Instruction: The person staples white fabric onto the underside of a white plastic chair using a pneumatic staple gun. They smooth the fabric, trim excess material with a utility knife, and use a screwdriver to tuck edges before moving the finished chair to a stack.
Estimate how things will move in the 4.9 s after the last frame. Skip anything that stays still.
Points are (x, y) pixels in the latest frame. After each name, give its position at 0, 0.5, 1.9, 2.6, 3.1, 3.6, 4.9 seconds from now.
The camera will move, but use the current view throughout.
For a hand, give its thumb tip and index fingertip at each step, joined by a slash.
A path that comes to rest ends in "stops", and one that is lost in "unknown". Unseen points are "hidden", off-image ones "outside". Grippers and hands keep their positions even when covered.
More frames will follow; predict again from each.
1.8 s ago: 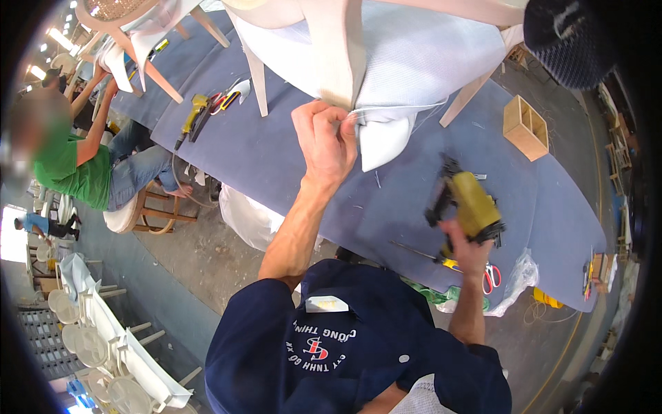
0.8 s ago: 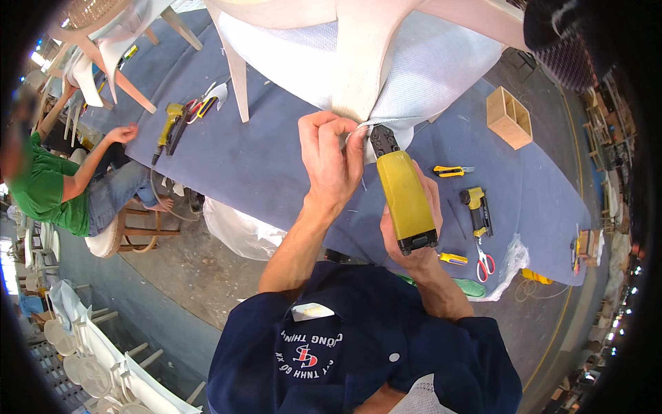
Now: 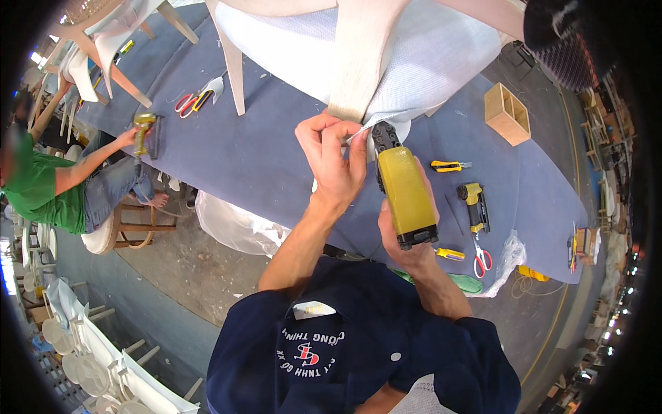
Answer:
left hand: (364, 131)/(355, 130) (360, 130)/(353, 128) (362, 138)/(357, 133) (363, 141)/(359, 136) (365, 144)/(363, 140) (371, 128)/(369, 121) (371, 125)/(367, 118)

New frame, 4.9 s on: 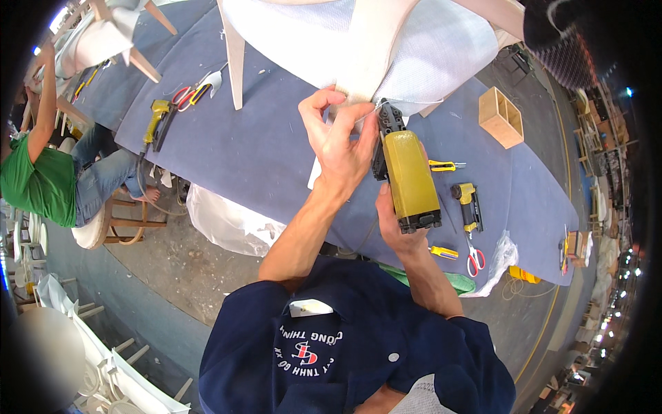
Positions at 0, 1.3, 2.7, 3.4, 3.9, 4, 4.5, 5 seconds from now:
yellow pneumatic staple gun: (409, 173) (404, 170) (399, 177) (412, 231) (481, 236) (492, 240) (493, 252) (502, 189)
air hose with black coupler: hidden hidden hidden hidden (422, 266) (429, 269) (424, 283) (374, 260)
left hand: (372, 117)/(369, 108) (368, 113)/(367, 106) (365, 120)/(364, 116) (354, 172)/(355, 168) (425, 270)/(426, 260) (438, 274)/(436, 264) (430, 284)/(428, 277) (388, 258)/(383, 254)
right hand: (385, 188)/(399, 159) (378, 190)/(394, 155) (374, 196)/(388, 166) (395, 241)/(413, 212) (460, 249)/(471, 233) (474, 248)/(483, 233) (490, 252)/(494, 243) (495, 198)/(508, 185)

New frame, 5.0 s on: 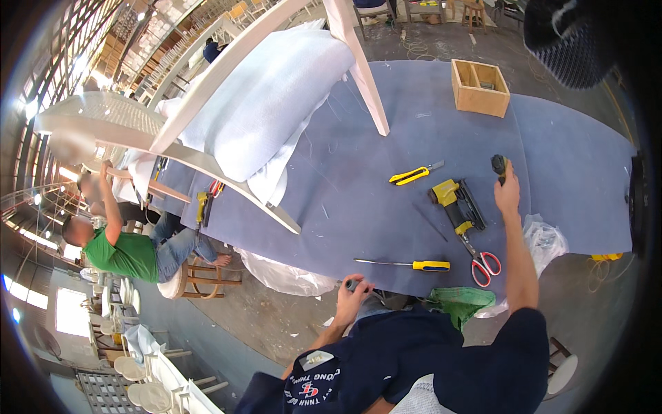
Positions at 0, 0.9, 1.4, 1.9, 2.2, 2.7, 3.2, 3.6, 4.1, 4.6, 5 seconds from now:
air hose with black coupler: (351, 285) (404, 260) (471, 247) (470, 222) (474, 245) (469, 245) (464, 241) (471, 239) (483, 244) hidden hidden
yellow utility knife: (412, 175) (412, 175) (412, 175) (412, 175) (412, 175) (412, 175) (412, 175) (412, 175) (412, 175) (416, 180) (387, 152)
white armchair with fabric seat: (259, 103) (259, 103) (259, 103) (259, 103) (259, 103) (259, 103) (259, 103) (259, 103) (259, 103) (260, 111) (225, 134)
left hand: (364, 282)/(362, 279) (414, 257)/(412, 259) (429, 271)/(431, 268) (400, 267)/(405, 267) (404, 245)/(407, 245) (454, 206)/(434, 207) (450, 197)/(448, 201) (460, 202)/(455, 204) (258, 217)/(230, 218) (166, 155)/(152, 162) (141, 176)/(135, 183)
right hand: (500, 182)/(509, 159) (410, 278)/(410, 262) (465, 257)/(469, 249) (465, 227)/(472, 218) (469, 246)/(476, 240) (464, 249)/(472, 244) (458, 244)/(465, 238) (469, 244)/(475, 238) (413, 207)/(409, 189) (408, 192)/(399, 180) (392, 159)/(381, 142)

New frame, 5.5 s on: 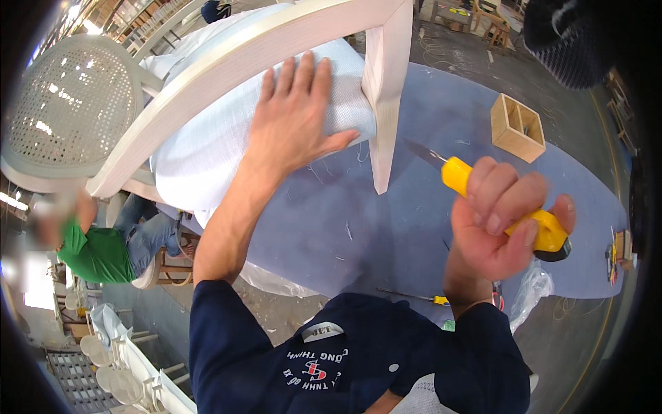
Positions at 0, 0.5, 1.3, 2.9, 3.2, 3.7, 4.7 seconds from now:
yellow utility knife: (496, 200) (445, 153) (421, 132) (410, 144) (410, 145) (441, 172) (410, 272)
white armchair with fabric seat: (248, 119) (260, 92) (260, 92) (260, 92) (260, 92) (260, 92) (268, 122)
left hand: (346, 122)/(323, 62) (371, 122)/(357, 59) (373, 127)/(360, 65) (366, 128)/(376, 79) (366, 128)/(375, 79) (356, 121)/(359, 68) (203, 182)/(189, 149)
right hand: (532, 242)/(575, 192) (446, 157)/(433, 161) (401, 133)/(405, 113) (416, 167)/(391, 142) (412, 170)/(393, 138) (458, 200)/(438, 169) (367, 270)/(360, 213)

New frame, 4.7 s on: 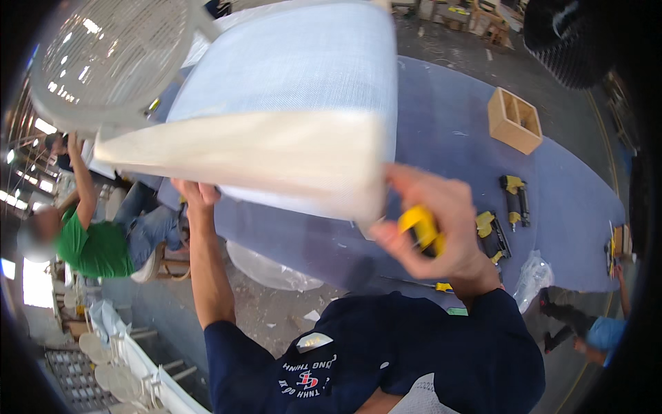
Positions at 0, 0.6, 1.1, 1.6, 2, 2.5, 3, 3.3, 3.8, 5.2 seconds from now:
yellow utility knife: (422, 230) (484, 228) (450, 226) (453, 206) (429, 219) (423, 232) (416, 209) (419, 210) (420, 209) (426, 213)
white armchair with fabric seat: (284, 98) (298, 132) (292, 120) stops
left hand: (215, 160)/(201, 128) (234, 175)/(236, 130) (239, 171)/(238, 126) stops
right hand: (380, 232)/(375, 171) (542, 291)/(546, 276) (465, 289)/(455, 292) (456, 274)/(453, 270) (426, 291)/(414, 290) (415, 282)/(403, 280) (404, 252)/(389, 244) (413, 254)/(396, 241) (420, 251)/(399, 241) (422, 248)/(405, 242)

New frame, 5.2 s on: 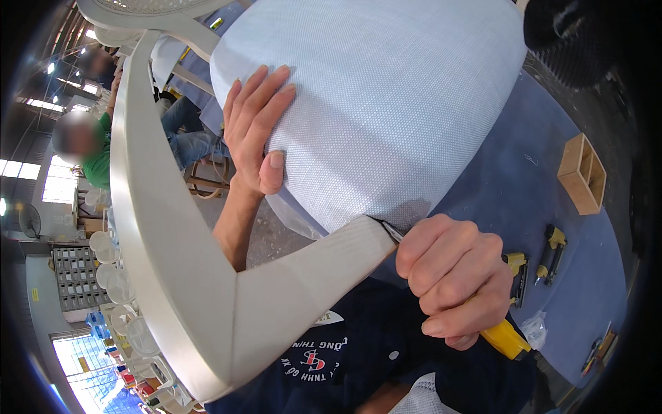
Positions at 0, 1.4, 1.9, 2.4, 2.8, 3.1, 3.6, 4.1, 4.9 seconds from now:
yellow utility knife: (471, 305) (379, 283) (382, 287) (364, 284) (504, 239) (499, 248) (491, 261) (482, 274) (482, 274)
white armchair with fabric seat: (364, 101) (294, 107) (284, 114) (284, 114) (284, 114) (284, 114) (284, 114) (365, 30) (341, 81)
left hand: (279, 149)/(292, 90) (378, 249)/(424, 181) (372, 254)/(420, 185) (369, 261)/(408, 189) (289, 140)/(284, 80) (345, 199)/(346, 125) (151, 190)/(130, 139) (117, 60)/(164, 30) (104, 181)/(124, 162)
right hand: (445, 343)/(434, 325) (405, 250)/(438, 227) (406, 253)/(445, 228) (396, 268)/(458, 210) (475, 261)/(509, 243) (469, 242)/(492, 230) (461, 241)/(479, 229) (544, 75)/(561, 69) unknown

